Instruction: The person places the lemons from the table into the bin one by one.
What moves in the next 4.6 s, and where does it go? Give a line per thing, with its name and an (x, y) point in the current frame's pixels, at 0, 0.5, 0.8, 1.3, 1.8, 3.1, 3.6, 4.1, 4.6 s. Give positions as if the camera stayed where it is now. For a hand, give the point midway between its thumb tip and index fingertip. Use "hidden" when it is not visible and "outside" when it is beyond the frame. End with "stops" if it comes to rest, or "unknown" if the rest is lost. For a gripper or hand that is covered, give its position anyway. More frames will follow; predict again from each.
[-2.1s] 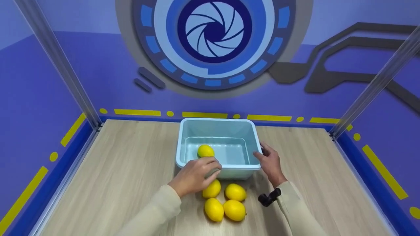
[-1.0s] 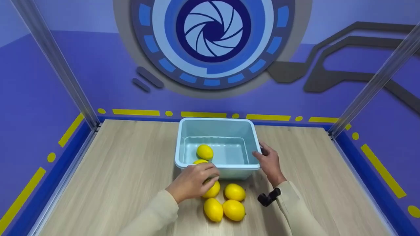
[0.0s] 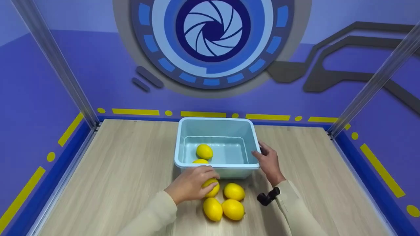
yellow lemon: (213, 209) (213, 209) (213, 209) (213, 209) (213, 210) (213, 213) (214, 209) (214, 204) (214, 200)
left hand: (221, 183) (223, 194) (223, 202) (222, 210) (222, 213) (220, 216) (222, 212) (221, 206) (222, 203)

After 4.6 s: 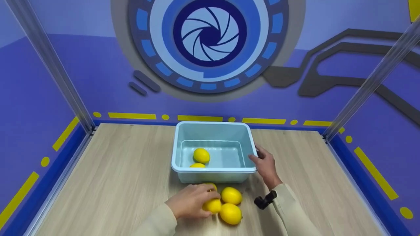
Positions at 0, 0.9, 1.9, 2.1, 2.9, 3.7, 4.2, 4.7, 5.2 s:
yellow lemon: (211, 205) (213, 200) (214, 194) (214, 191) (214, 180) (214, 172) (214, 168) (215, 164) (215, 161)
left hand: (219, 207) (220, 202) (222, 197) (222, 195) (221, 184) (220, 175) (221, 171) (221, 167) (223, 164)

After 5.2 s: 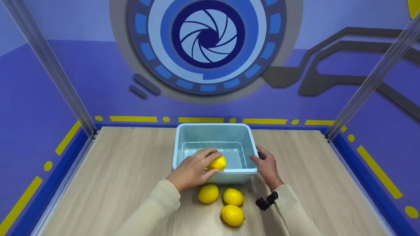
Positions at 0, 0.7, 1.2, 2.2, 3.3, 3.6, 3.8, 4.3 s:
left hand: (224, 165) (224, 164) (223, 165) (226, 170) (221, 173) stops

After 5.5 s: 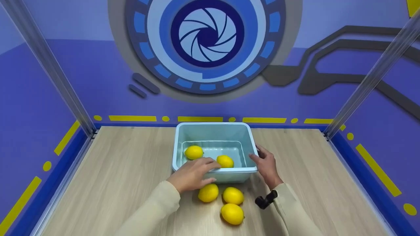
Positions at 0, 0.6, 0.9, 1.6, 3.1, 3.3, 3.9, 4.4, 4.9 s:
left hand: (221, 176) (221, 177) (220, 178) (221, 186) (219, 198) stops

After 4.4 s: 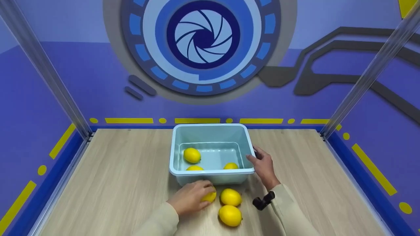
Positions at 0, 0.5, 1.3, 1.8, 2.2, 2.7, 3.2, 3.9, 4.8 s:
yellow lemon: (207, 195) (208, 196) (207, 202) (207, 202) (208, 200) (211, 196) (214, 193) (218, 188) (217, 179)
left hand: (215, 199) (216, 200) (215, 205) (216, 207) (218, 204) (220, 203) (223, 199) (227, 195) (227, 183)

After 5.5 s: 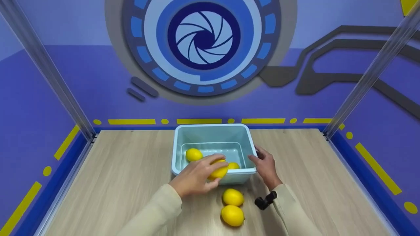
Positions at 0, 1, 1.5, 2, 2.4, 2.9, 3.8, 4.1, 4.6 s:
yellow lemon: (218, 170) (217, 161) (217, 159) (216, 159) (216, 160) (216, 160) (216, 162) stops
left hand: (227, 173) (225, 165) (224, 164) (223, 165) (224, 167) (226, 167) (226, 168) (227, 169) (228, 173)

